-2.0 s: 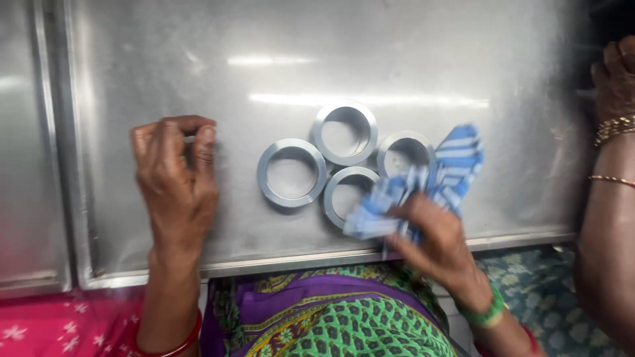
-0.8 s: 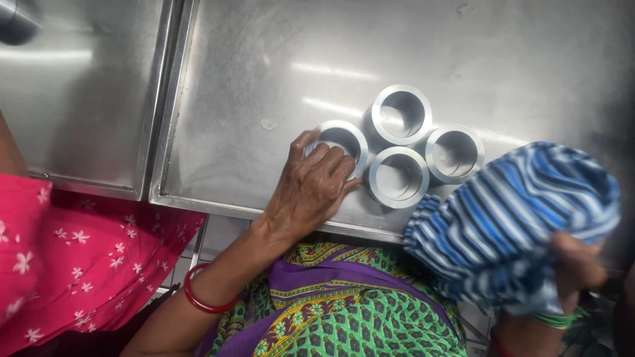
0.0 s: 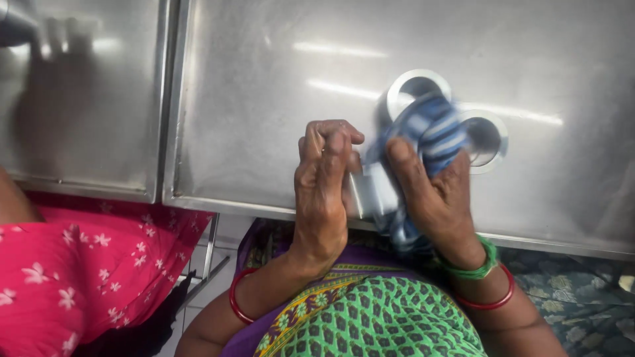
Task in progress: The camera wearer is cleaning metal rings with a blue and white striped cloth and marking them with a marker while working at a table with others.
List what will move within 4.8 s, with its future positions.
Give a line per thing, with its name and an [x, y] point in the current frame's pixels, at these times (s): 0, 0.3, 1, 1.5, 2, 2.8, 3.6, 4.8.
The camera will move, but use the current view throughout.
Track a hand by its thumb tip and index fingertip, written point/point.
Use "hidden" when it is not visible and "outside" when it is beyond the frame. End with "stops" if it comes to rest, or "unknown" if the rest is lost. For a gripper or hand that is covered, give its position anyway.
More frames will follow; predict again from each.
blue and white striped cloth: [422, 154] [427, 174] [470, 169] [556, 178] [516, 200] [422, 184] [507, 169] [397, 161]
metal ring: [372, 190] [412, 196] [374, 167] [259, 83] [261, 67] [261, 67] [261, 67] hidden
metal ring: [412, 159] [412, 159] [412, 159] [412, 159] [418, 170] [432, 214] [368, 170] [289, 13]
left hand: [328, 140]/[355, 147] [374, 141]/[399, 140] [332, 105]/[360, 122] [291, 120]/[273, 116] [427, 204]/[419, 189] [379, 142]/[411, 140] [325, 121]/[388, 124] [388, 141]/[409, 140]
right hand: [412, 138]/[398, 144] [441, 143]/[411, 148] [492, 150]/[477, 155] [604, 137]/[587, 151] [524, 184]/[523, 167] [457, 154]/[404, 165] [578, 153]/[555, 141] [387, 188]/[405, 158]

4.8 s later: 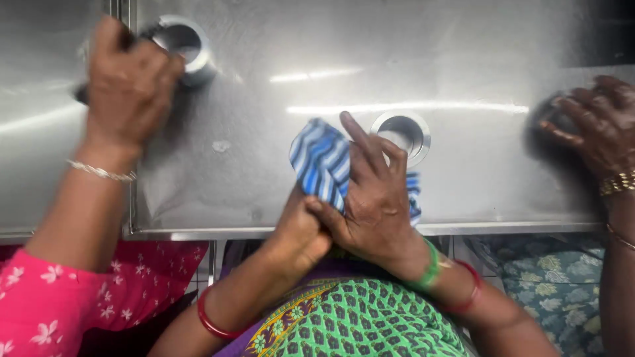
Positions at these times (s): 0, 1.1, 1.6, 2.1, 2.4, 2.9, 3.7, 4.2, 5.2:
blue and white striped cloth: [327, 164] [343, 170] [457, 173] [506, 190] [520, 191] [401, 174] [354, 177] [372, 201] [483, 162]
metal ring: hidden [284, 177] [236, 244] [234, 128] [240, 95] [240, 95] hidden hidden hidden
metal ring: [400, 139] [400, 139] [400, 139] [400, 139] [400, 139] [361, 186] [330, 200] [343, 181] [180, 95]
left hand: [325, 145]/[350, 139] [239, 157]/[284, 142] [240, 151]/[325, 158] [251, 121]/[221, 91] [362, 165]/[357, 135] [368, 149]/[379, 158] [301, 155]/[327, 164] [294, 138]/[331, 143] [260, 126]/[241, 99]
right hand: [320, 192]/[336, 160] [328, 154]/[321, 151] [498, 139]/[494, 142] [612, 154]/[583, 152] [624, 162]/[584, 130] [394, 211]/[396, 187] [347, 146]/[337, 175] [404, 153]/[356, 167] [508, 118]/[519, 117]

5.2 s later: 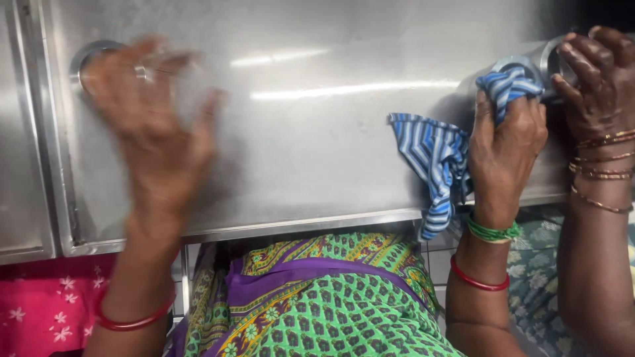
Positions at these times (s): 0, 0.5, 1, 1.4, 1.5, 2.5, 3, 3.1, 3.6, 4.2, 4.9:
blue and white striped cloth: [456, 144] [395, 144] [313, 138] [354, 182] [370, 174] [316, 170] [320, 166] [336, 170] [491, 145] [380, 163] [397, 154]
metal ring: [501, 81] [293, 141] [274, 146] [282, 135] [273, 135] [283, 194] [262, 177] [258, 177] [141, 113] [112, 71] hidden
metal ring: [556, 64] [556, 64] [556, 64] [556, 64] [556, 64] [556, 64] hidden hidden hidden [335, 148] [364, 130]
left hand: [216, 107]/[189, 76] [324, 186]/[302, 99] [321, 194]/[278, 100] [313, 174]/[302, 165] [312, 171]/[299, 159] [243, 141]/[273, 142] [210, 132]/[243, 152] [204, 133]/[248, 136] [196, 132]/[150, 141] [328, 182]/[323, 105] [358, 166]/[374, 129]
right hand: [481, 97]/[492, 97] [390, 112]/[385, 97] [309, 171]/[304, 153] [351, 199]/[358, 201] [372, 178]/[372, 184] [298, 134]/[301, 169] [331, 152]/[296, 150] [328, 141]/[319, 137] [530, 75]/[546, 85] [362, 171]/[361, 159] [396, 152]/[396, 144]

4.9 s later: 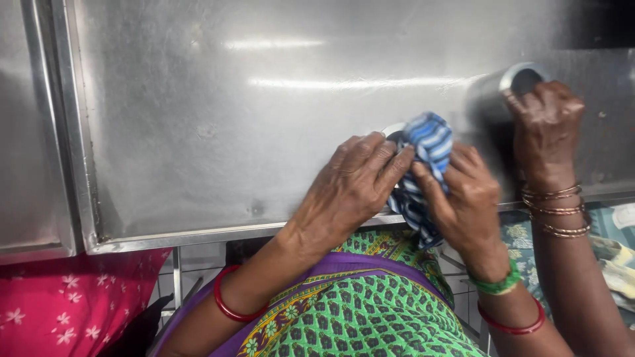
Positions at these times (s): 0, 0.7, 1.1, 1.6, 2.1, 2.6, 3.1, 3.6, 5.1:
blue and white striped cloth: [422, 169] [436, 197] [381, 150] [355, 181] [488, 169] [452, 175] [456, 141] [355, 155] [448, 158]
metal ring: [395, 142] [385, 151] [360, 174] [340, 189] [232, 128] [214, 92] [214, 92] [214, 92] hidden
metal ring: [511, 91] [511, 91] [511, 91] [511, 91] [511, 91] [405, 138] [383, 164] [365, 217] [332, 190]
left hand: [379, 176]/[406, 142] [394, 165]/[380, 160] [313, 137]/[343, 137] [282, 113]/[336, 117] [276, 138]/[240, 116] [352, 164]/[343, 129] [355, 126]/[359, 141] [304, 148]/[323, 141] [271, 115]/[362, 134]
right hand: [421, 167]/[420, 157] [442, 178]/[440, 177] [386, 125]/[361, 116] [359, 126]/[339, 156] [531, 105]/[532, 111] [479, 125]/[462, 125] [435, 168]/[463, 150] [359, 138]/[334, 140] [551, 141]/[528, 156]

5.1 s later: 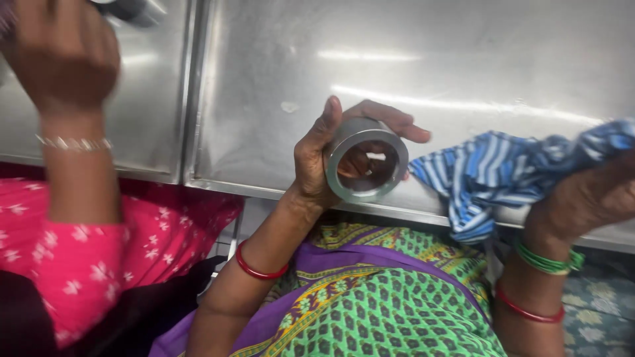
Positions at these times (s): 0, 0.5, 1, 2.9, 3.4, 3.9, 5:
blue and white striped cloth: [506, 174] [530, 184] [547, 192] [475, 178] [489, 184] [498, 194] [517, 189]
metal ring: [365, 161] [184, 53] [147, 74] hidden hidden hidden hidden
left hand: [322, 97]/[401, 120] [216, 47]/[185, 33] outside/[48, 105] unknown

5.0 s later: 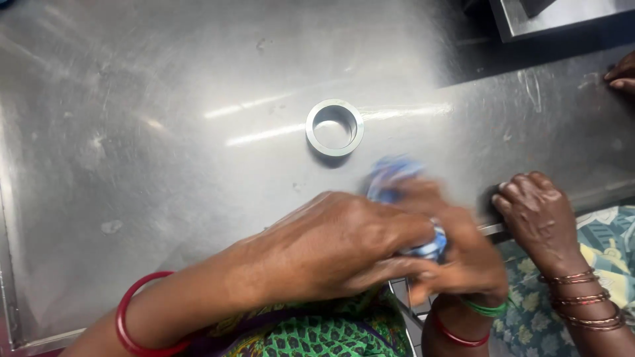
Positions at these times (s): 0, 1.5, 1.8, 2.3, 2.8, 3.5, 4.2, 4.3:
blue and white striped cloth: [399, 193] [272, 212] [320, 228] [379, 224] [314, 210] [307, 197] [331, 201] [322, 199]
metal ring: [334, 129] hidden [322, 178] [298, 175] [300, 167] [332, 191] [316, 200] [297, 205]
left hand: [420, 262]/[415, 239] [271, 238]/[253, 149] [270, 237]/[256, 148] [278, 228]/[255, 169] [293, 209]/[269, 149] [295, 216]/[263, 149] [292, 217]/[264, 161] [291, 221]/[257, 162]
right hand: [536, 164]/[518, 173] [263, 227]/[260, 211] [308, 223]/[321, 229] [390, 190]/[383, 202] [282, 190]/[289, 178] [291, 178]/[289, 169] [318, 184]/[324, 184] [300, 206]/[309, 195]

